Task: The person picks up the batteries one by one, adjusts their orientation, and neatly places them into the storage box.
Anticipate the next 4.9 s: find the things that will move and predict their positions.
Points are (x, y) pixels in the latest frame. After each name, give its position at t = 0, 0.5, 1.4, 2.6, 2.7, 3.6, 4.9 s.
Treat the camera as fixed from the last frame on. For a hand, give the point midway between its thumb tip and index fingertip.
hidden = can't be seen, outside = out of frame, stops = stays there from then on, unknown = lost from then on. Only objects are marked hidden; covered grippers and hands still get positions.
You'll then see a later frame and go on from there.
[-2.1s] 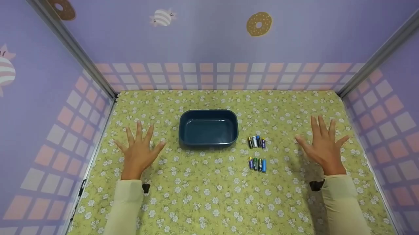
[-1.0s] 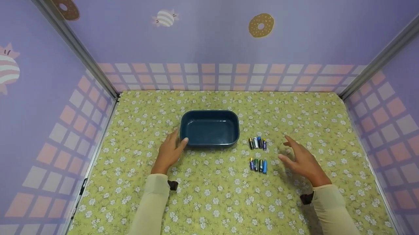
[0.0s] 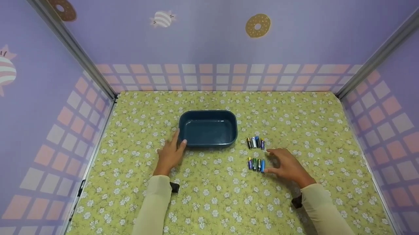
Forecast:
light blue battery: (263, 166) (263, 166) (263, 165) (249, 150) (247, 147) (213, 125) (189, 127)
right hand: (263, 158) (261, 163) (259, 165) (245, 149) (243, 146) (210, 125) (186, 126)

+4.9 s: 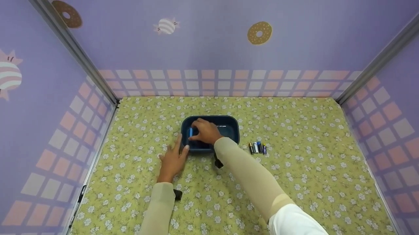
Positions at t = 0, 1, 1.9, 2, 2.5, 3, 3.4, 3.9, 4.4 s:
right hand: (188, 131) (185, 134) (187, 132) (190, 129) (207, 118) (234, 112) (253, 115) (263, 127) (262, 139)

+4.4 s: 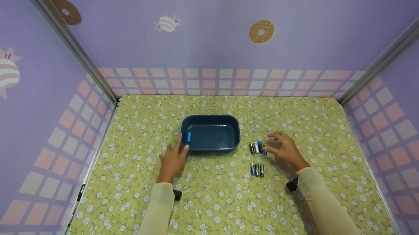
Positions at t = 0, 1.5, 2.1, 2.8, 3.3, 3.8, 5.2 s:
blue battery with yellow tip: (265, 149) (265, 149) (266, 149) (260, 142) (251, 137) (242, 130) (203, 126)
right hand: (263, 140) (260, 147) (261, 147) (256, 140) (248, 135) (238, 129) (199, 126)

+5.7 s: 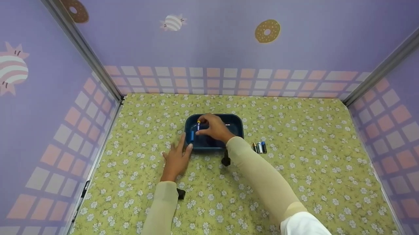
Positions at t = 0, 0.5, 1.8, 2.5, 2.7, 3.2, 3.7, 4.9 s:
blue battery with yellow tip: (198, 126) (197, 131) (195, 135) stops
right hand: (195, 125) (194, 130) (192, 133) (192, 134) (192, 134) (193, 127) (207, 113) (257, 125)

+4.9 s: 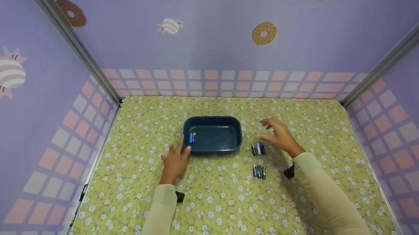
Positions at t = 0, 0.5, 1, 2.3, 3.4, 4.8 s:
black battery with blue tip: (263, 148) (263, 148) (263, 148) (263, 149) (254, 139) (207, 125)
right hand: (255, 127) (258, 138) (258, 146) (258, 148) (249, 138) (203, 124)

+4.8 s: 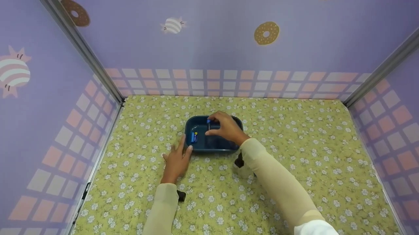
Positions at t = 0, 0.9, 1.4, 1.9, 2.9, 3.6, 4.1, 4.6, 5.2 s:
black battery with blue tip: (209, 125) (198, 131) (198, 133) (198, 137) stops
right hand: (205, 124) (195, 130) (194, 133) (194, 135) (194, 135) (197, 129) (209, 116) (234, 114) (255, 131)

